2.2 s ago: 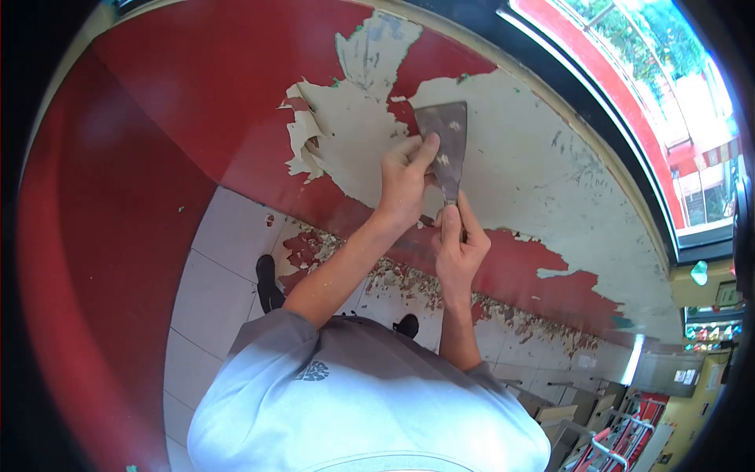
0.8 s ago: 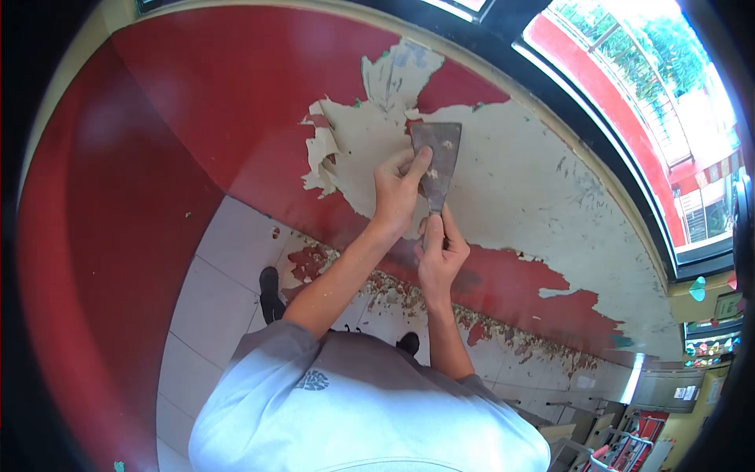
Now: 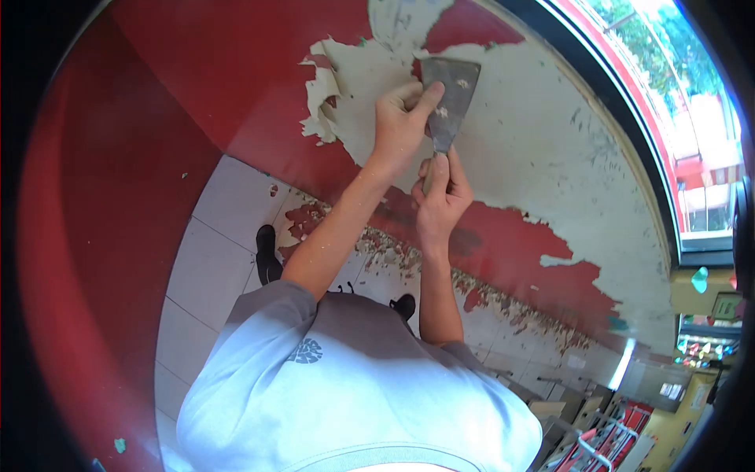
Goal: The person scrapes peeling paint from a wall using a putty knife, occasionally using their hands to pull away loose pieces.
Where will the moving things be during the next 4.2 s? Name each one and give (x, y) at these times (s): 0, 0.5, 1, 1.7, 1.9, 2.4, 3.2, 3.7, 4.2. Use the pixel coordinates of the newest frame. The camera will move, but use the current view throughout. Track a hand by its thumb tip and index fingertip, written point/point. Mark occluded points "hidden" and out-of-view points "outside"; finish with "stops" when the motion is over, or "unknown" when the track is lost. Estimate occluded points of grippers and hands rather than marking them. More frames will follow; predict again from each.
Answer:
metal putty knife: (444, 123) (441, 118) (422, 75) (428, 191) (455, 191) (467, 159) (464, 146) (458, 173) (461, 158)
left hand: (438, 86)/(441, 97) (434, 84)/(440, 92) (410, 38)/(414, 55) (368, 111)/(372, 113) (419, 142)/(421, 141) (453, 133)/(464, 142) (444, 120)/(455, 129) (419, 107)/(432, 114) (450, 120)/(462, 128)
right hand: (437, 157)/(441, 135) (434, 151)/(434, 132) (420, 114)/(411, 99) (440, 221)/(438, 202) (457, 227)/(459, 206) (468, 193)/(470, 177) (465, 179)/(466, 160) (471, 206)/(472, 185) (459, 192)/(464, 174)

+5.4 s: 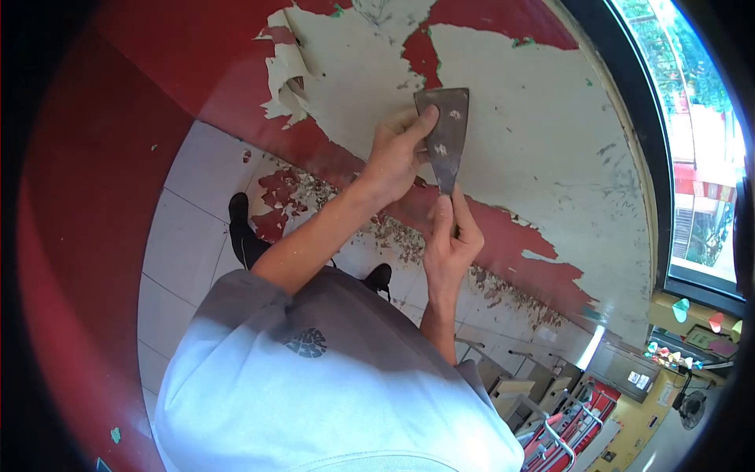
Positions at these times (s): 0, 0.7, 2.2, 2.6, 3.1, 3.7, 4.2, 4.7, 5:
metal putty knife: (446, 156) (461, 163) (464, 161) (465, 157) (462, 133) (440, 198) (453, 199) (469, 203) (493, 158)
left hand: (432, 108)/(447, 117) (444, 114)/(458, 122) (457, 109)/(467, 121) (452, 108)/(462, 115) (449, 75)/(460, 95) (373, 94)/(390, 100) (421, 58)/(408, 35) (394, 110)/(398, 97) (483, 137)/(481, 127)
right hand: (443, 203)/(450, 179) (457, 204)/(462, 180) (455, 206)/(470, 178) (452, 205)/(465, 178) (454, 187)/(468, 159) (442, 238)/(448, 211) (451, 241)/(464, 212) (460, 244)/(470, 219) (470, 203)/(483, 168)

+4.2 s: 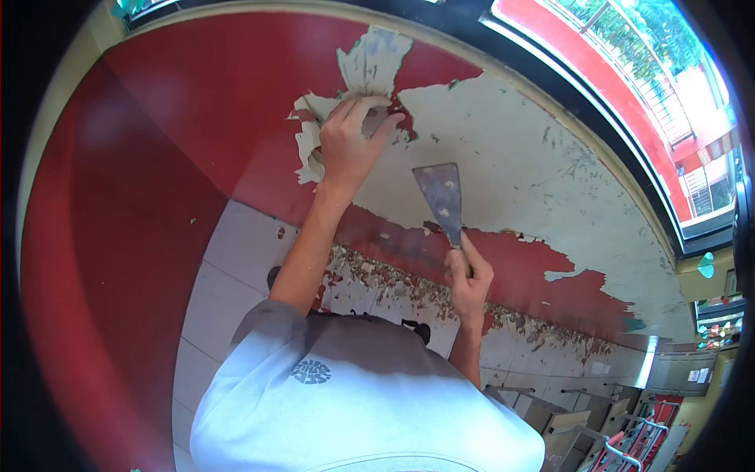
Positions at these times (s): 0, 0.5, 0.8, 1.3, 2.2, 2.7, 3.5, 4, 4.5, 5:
metal putty knife: (448, 217) (464, 221) (464, 173) (458, 163) (461, 160) (456, 156) (458, 153) (463, 152) (462, 151) (447, 178)
left hand: (396, 117)/(384, 103) (390, 158)/(391, 148) (450, 159)/(451, 154) (461, 128)/(466, 143) (465, 123)/(466, 138) (464, 120)/(465, 136) (470, 117)/(468, 135) (477, 109)/(471, 132) (478, 105)/(475, 126) (448, 141)/(451, 154)
right hand: (454, 251)/(460, 226) (464, 255)/(469, 234) (455, 211)/(461, 184) (452, 204)/(457, 178) (448, 201)/(451, 176) (446, 198)/(446, 171) (448, 197)/(449, 170) (448, 195)/(452, 168) (448, 192)/(450, 167) (444, 208)/(448, 186)

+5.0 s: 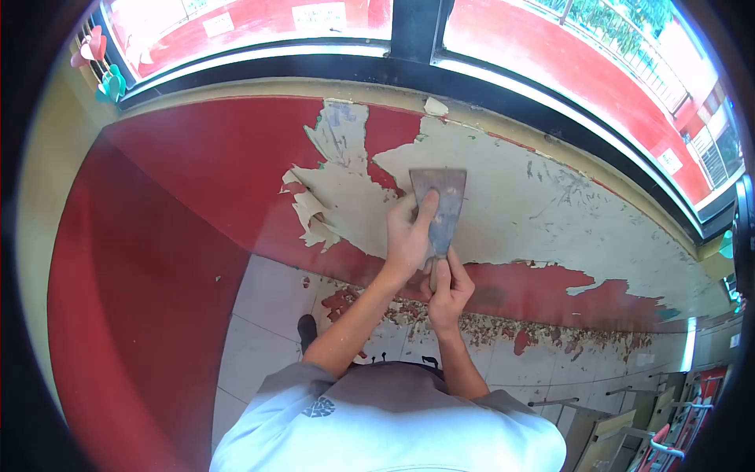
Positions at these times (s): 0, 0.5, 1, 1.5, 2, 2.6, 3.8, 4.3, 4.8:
metal putty knife: (439, 230) (436, 217) (440, 214) (440, 207) (436, 199) (451, 210) (451, 184) (473, 283) (483, 294)
left hand: (431, 195)/(439, 205) (432, 169)/(444, 180) (436, 176)/(445, 193) (434, 158)/(439, 182) (416, 154)/(436, 170) (432, 173)/(448, 183) (418, 149)/(425, 163) (403, 124)/(400, 108) (381, 125)/(377, 117)
right hand: (440, 260)/(442, 236) (434, 252)/(439, 223) (440, 260)/(441, 230) (437, 243)/(438, 213) (437, 241)/(441, 211) (454, 251)/(457, 222) (466, 234)/(465, 202) (478, 311)/(478, 292) (487, 322)/(487, 303)

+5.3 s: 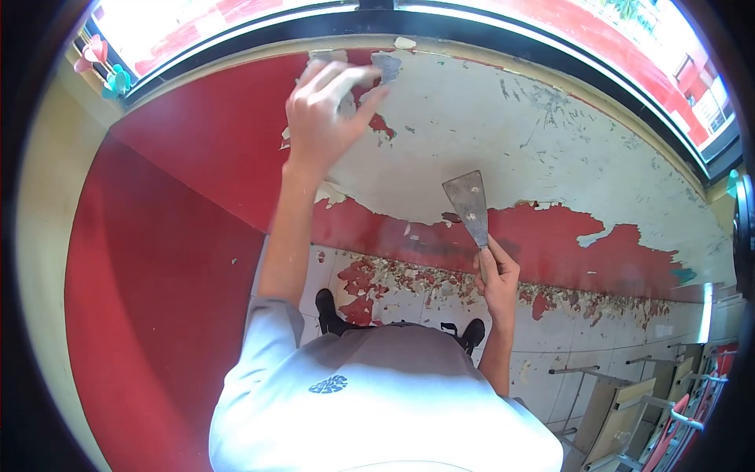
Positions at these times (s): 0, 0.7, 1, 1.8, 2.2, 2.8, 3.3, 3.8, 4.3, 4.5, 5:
metal putty knife: (474, 222) (477, 230) (479, 230) (485, 226) (468, 212) (452, 118) (439, 122) (439, 121) (428, 121) (421, 111) (416, 109)
left hand: (383, 91)/(378, 75) (401, 59)/(396, 47) (402, 56)/(401, 45) (392, 111)/(387, 99) (381, 79)/(361, 74) (372, 102)/(364, 105) (420, 106)/(442, 110) (412, 105)/(437, 110) (401, 108)/(422, 112) (390, 98)/(414, 101) (391, 107)/(414, 110)
right hand: (484, 251)/(482, 232) (484, 260)/(483, 240) (486, 259)/(486, 240) (491, 253)/(490, 235) (478, 241)/(478, 222) (466, 164)/(469, 137) (460, 163)/(460, 138) (459, 157)/(457, 134) (445, 159)/(446, 135) (439, 149)/(438, 126) (431, 146)/(429, 124)

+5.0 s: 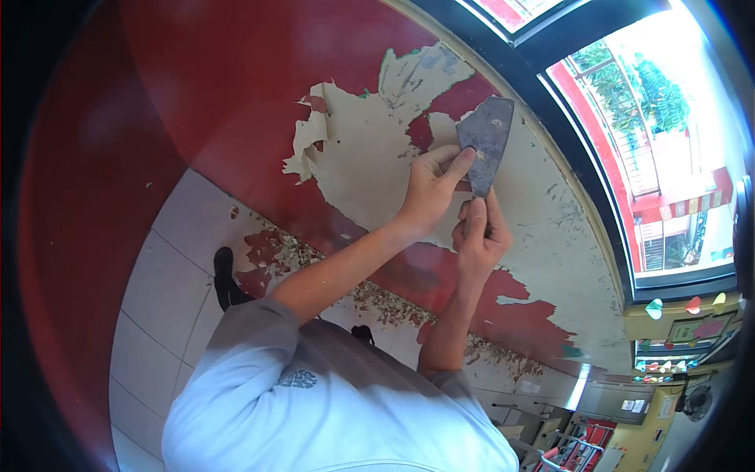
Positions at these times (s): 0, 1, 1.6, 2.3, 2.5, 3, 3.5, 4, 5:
metal putty knife: (484, 163) (466, 124) (462, 203) (435, 133) (418, 153) (403, 152) (405, 145) (419, 139) (435, 137)
left hand: (470, 150)/(480, 162) (453, 138)/(467, 146) (455, 170)/(462, 175) (441, 109)/(445, 118) (424, 127)/(426, 134) (410, 127)/(413, 133) (413, 120)/(413, 124) (432, 119)/(427, 133) (449, 106)/(446, 124)
right hand: (475, 201)/(480, 179) (484, 178)/(486, 153) (454, 243)/(458, 220) (425, 169)/(435, 146) (412, 182)/(416, 161) (393, 188)/(390, 169) (394, 184)/(384, 162) (403, 182)/(397, 159) (432, 179)/(422, 151)

